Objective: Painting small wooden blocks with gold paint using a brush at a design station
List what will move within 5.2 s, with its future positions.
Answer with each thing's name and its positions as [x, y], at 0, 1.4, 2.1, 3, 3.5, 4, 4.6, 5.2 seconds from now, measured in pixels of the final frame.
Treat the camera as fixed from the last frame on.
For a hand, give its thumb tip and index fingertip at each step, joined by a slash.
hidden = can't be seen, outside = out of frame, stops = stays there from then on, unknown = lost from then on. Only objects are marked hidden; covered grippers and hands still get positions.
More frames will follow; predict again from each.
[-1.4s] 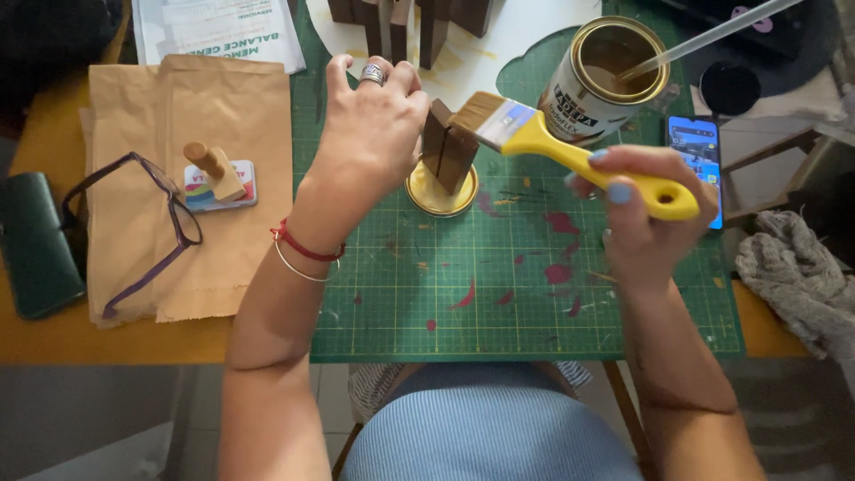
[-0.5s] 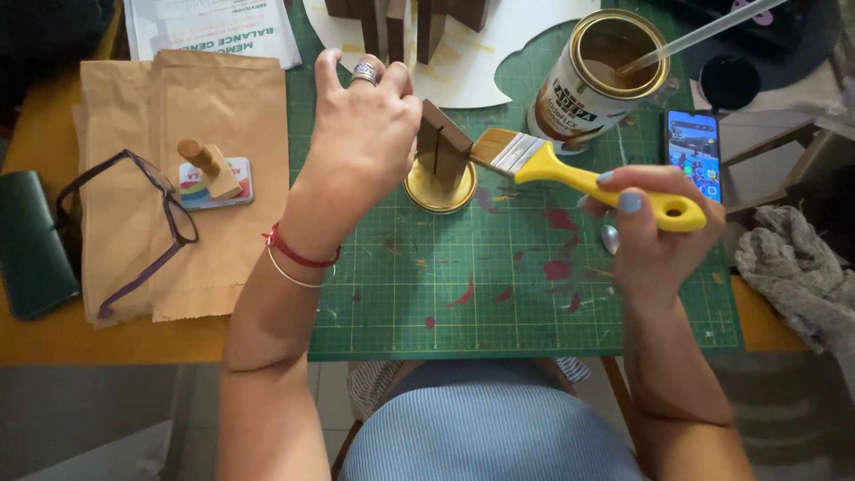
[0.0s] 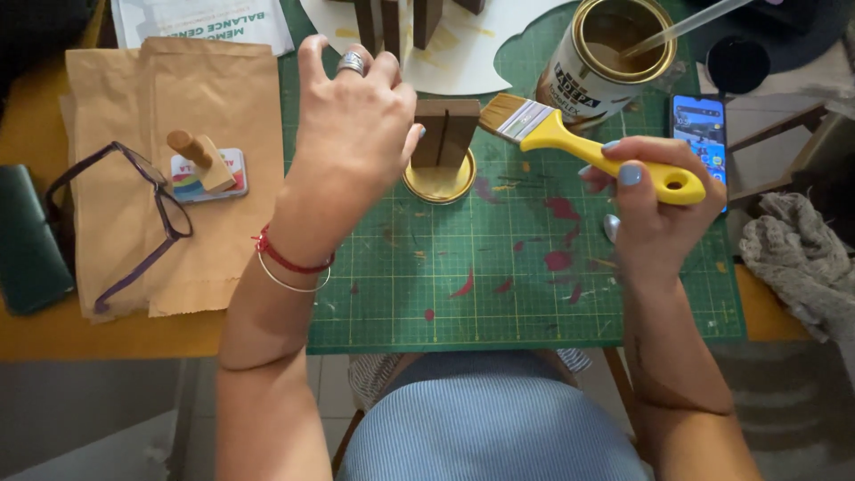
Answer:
yellow-handled paintbrush: [583, 147] [491, 210] [502, 202] [457, 204] [516, 206] [530, 164] [560, 187] [585, 166]
left hand: [419, 128]/[393, 107] [379, 128]/[394, 133] [379, 126]/[392, 137] [390, 124]/[397, 132] [382, 123]/[394, 131] [376, 127]/[390, 135] [383, 126]/[396, 137] [421, 135]/[403, 131]
right hand: [631, 157]/[612, 154] [498, 243]/[500, 218] [514, 228]/[512, 207] [454, 234]/[458, 210] [536, 241]/[534, 213] [548, 185]/[548, 161] [586, 221]/[578, 195] [605, 187]/[600, 175]

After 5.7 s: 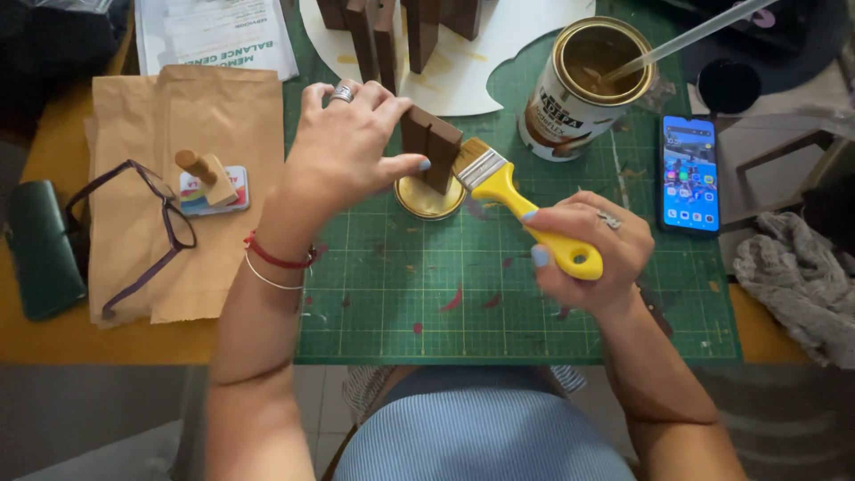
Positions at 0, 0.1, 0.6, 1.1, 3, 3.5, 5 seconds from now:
yellow-handled paintbrush: [521, 207] [522, 213] [522, 217] [534, 195] [520, 170] [521, 175] [522, 179]
slotted brown wooden block: [430, 147] [427, 149] [426, 147] [409, 151] outside outside outside
left hand: [423, 163]/[401, 112] [425, 171]/[405, 109] [444, 162]/[403, 107] [408, 178]/[395, 97] outside outside outside
right hand: [539, 243]/[532, 221] [542, 248]/[534, 224] [534, 242]/[530, 226] [549, 215]/[543, 199] [531, 210]/[524, 194] [523, 219]/[523, 193] [524, 221]/[524, 200]

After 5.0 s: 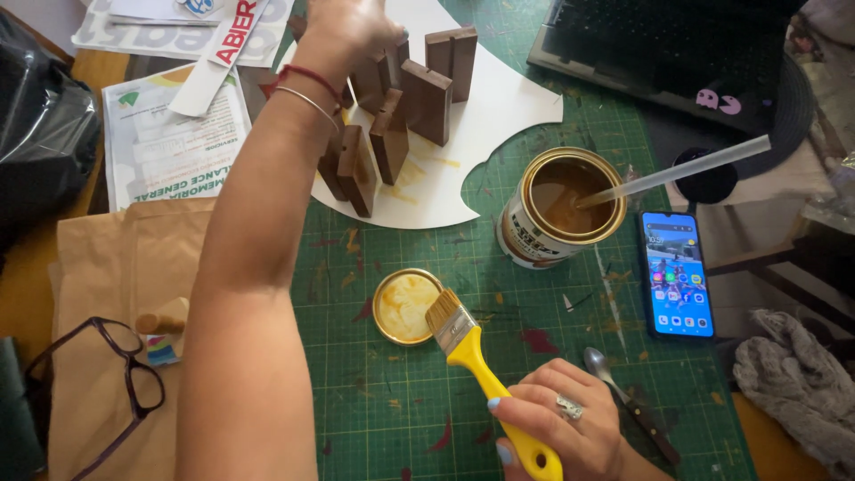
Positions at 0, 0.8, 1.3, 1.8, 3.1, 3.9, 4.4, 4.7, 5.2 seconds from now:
yellow-handled paintbrush: [489, 379] [490, 374] [487, 364] [528, 320] [497, 330] [492, 306] [507, 303] [501, 305] [492, 309]
slotted brown wooden block: [426, 102] [431, 112] [451, 86] [419, 182] [399, 248] [405, 245] stops
left hand: [396, 32]/[374, 39] [457, 85]/[410, 40] [472, 72]/[442, 70] [426, 252]/[414, 217] [384, 325]/[392, 257] [390, 314]/[398, 247] stops
right hand: [493, 437]/[492, 406] [497, 427]/[493, 396] [494, 413]/[491, 383] [551, 338]/[545, 323] [523, 339]/[510, 328] [524, 309]/[507, 297] [556, 311]/[539, 297] [533, 303]/[518, 296] [527, 308]/[507, 302]

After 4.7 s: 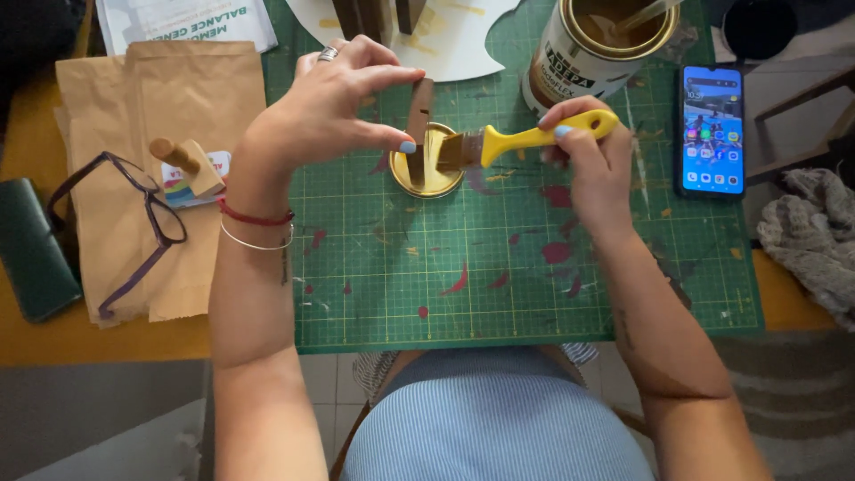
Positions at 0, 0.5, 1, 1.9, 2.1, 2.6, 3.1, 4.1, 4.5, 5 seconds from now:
yellow-handled paintbrush: [526, 138] [518, 134] [586, 100] [576, 94] [548, 96] [577, 85] [556, 86] [557, 117] [576, 112] [556, 101]
right hand: [561, 133]/[546, 126] [555, 131]/[535, 125] [662, 111]/[660, 88] [660, 95]/[639, 77] [619, 90]/[599, 78] [661, 75]/[642, 63] [630, 80]/[610, 69] [630, 123]/[611, 107] [653, 116]/[634, 96] [625, 99]/[611, 87]

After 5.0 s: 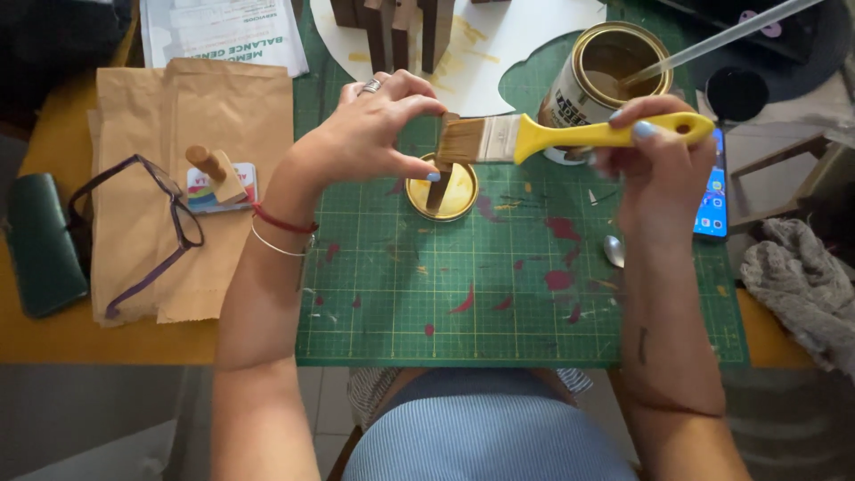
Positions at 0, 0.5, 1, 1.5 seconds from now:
yellow-handled paintbrush: [572, 136] [599, 122] [586, 147] [555, 152]
left hand: [433, 176]/[440, 116] [432, 177]/[440, 115] [465, 171]/[409, 93] [434, 164]/[400, 120]
right hand: [633, 138]/[620, 127] [665, 122]/[652, 108] [629, 138]/[609, 131] [583, 138]/[565, 140]

